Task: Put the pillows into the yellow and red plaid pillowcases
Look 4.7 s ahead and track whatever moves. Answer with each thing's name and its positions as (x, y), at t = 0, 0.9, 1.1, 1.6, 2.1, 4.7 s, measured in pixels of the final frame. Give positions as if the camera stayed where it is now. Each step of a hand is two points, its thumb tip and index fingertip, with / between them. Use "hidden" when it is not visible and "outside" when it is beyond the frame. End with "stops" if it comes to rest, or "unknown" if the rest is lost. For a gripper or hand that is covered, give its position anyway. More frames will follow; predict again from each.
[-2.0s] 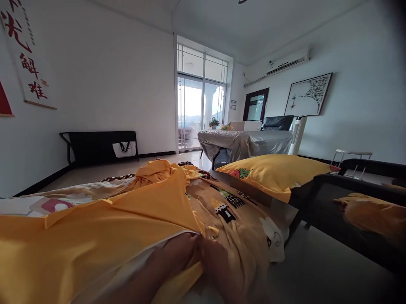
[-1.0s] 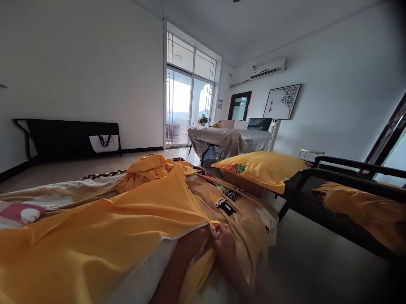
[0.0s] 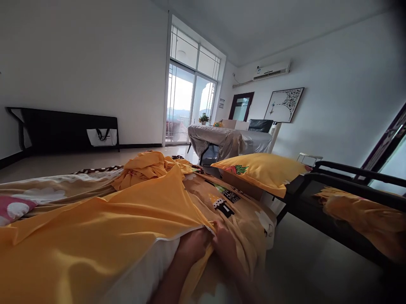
right hand: (214, 236)/(210, 224) (214, 230)/(213, 227) (212, 229)/(213, 226) (212, 229)/(212, 225) (213, 231)/(213, 225) (207, 226)/(209, 225)

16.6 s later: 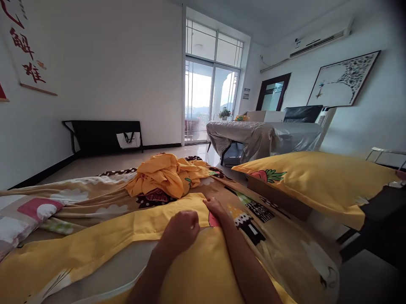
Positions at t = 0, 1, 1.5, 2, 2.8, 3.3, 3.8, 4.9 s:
yellow pillowcase: (130, 232) (129, 235) (122, 241) stops
white pillow: (117, 269) (117, 269) (127, 271) (131, 265) stops
right hand: (203, 200)/(204, 204) (189, 233)/(177, 214) (207, 205)/(202, 203) (199, 206)/(192, 200) (203, 201)/(196, 199) (199, 206)/(194, 195) (204, 203)/(196, 202) (206, 201)/(197, 198)

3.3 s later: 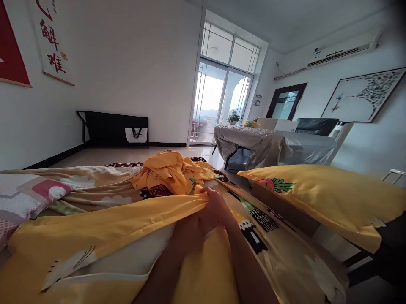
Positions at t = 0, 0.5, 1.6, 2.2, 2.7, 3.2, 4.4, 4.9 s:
left hand: (207, 218)/(206, 200) (201, 215)/(200, 203) (203, 220)/(202, 211) (210, 228)/(218, 226) (209, 229)/(217, 228) (206, 231)/(213, 230) (208, 226)/(218, 226) (214, 227)/(221, 220)
right hand: (203, 205)/(199, 194) (208, 203)/(200, 201) (211, 201)/(201, 197) (210, 203)/(200, 195) (209, 206)/(194, 197) (209, 203)/(198, 192) (207, 204)/(196, 196) (208, 206)/(193, 200)

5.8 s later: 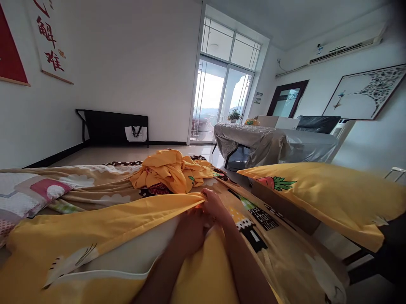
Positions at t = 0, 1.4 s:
left hand: (208, 225)/(213, 218) (203, 221)/(209, 211)

